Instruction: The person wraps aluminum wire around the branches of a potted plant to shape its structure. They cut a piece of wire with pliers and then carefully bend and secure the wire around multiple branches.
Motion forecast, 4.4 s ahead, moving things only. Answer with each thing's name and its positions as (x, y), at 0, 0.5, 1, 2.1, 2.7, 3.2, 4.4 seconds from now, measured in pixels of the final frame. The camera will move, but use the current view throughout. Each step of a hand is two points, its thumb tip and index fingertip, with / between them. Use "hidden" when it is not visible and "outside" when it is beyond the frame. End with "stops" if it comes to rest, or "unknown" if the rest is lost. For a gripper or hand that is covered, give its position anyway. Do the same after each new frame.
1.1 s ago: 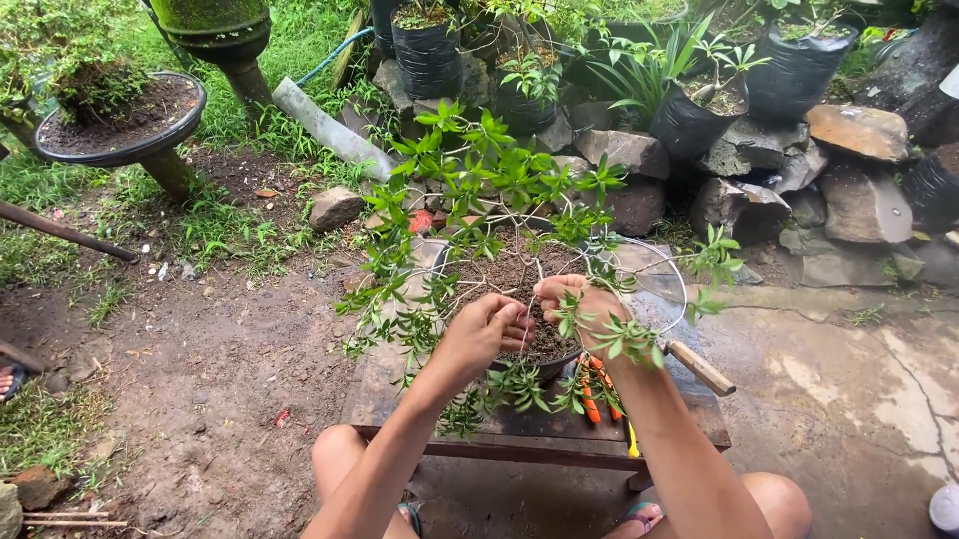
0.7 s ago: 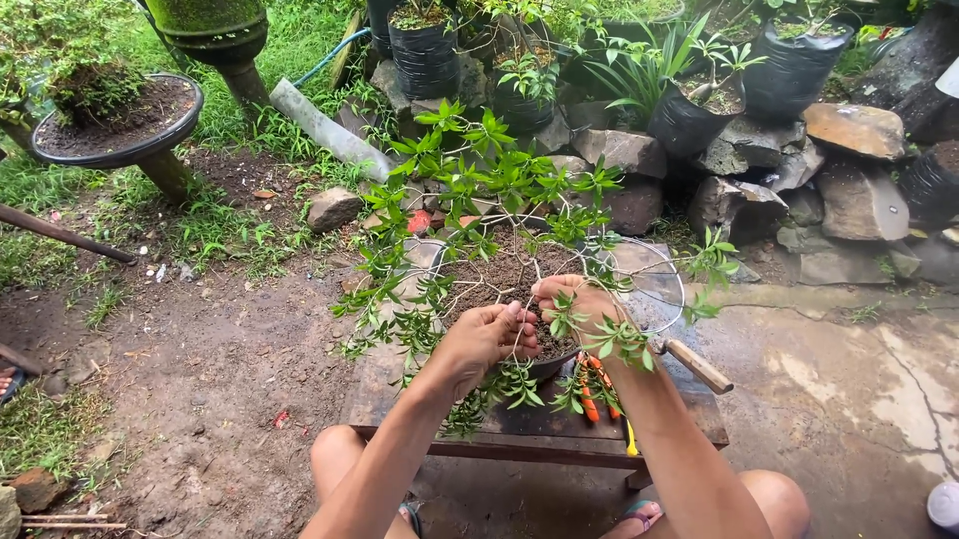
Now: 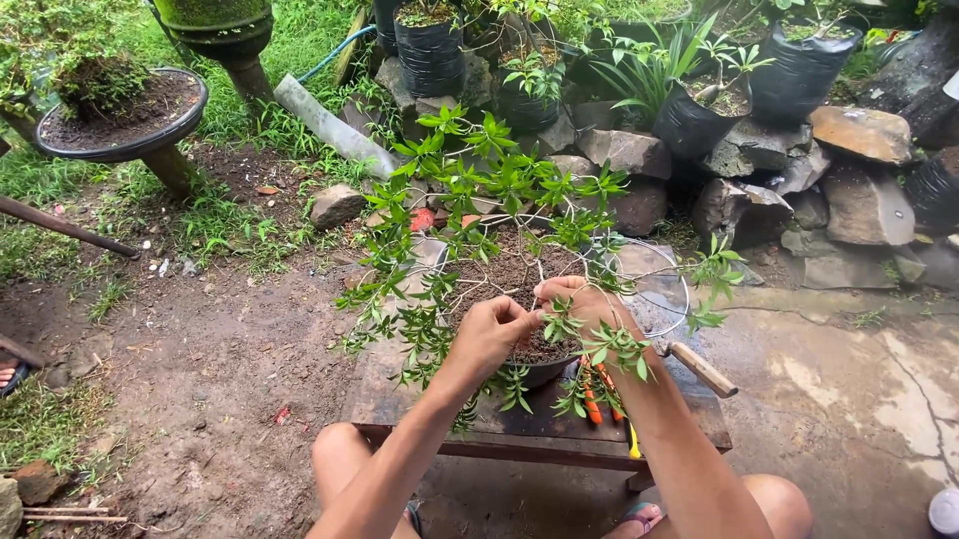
right hand: (540, 290)/(547, 286) (535, 284)/(545, 284) (544, 290)/(547, 290) (540, 295)/(545, 297) (545, 301)/(556, 309) (546, 296)/(557, 300) (541, 293)/(556, 298)

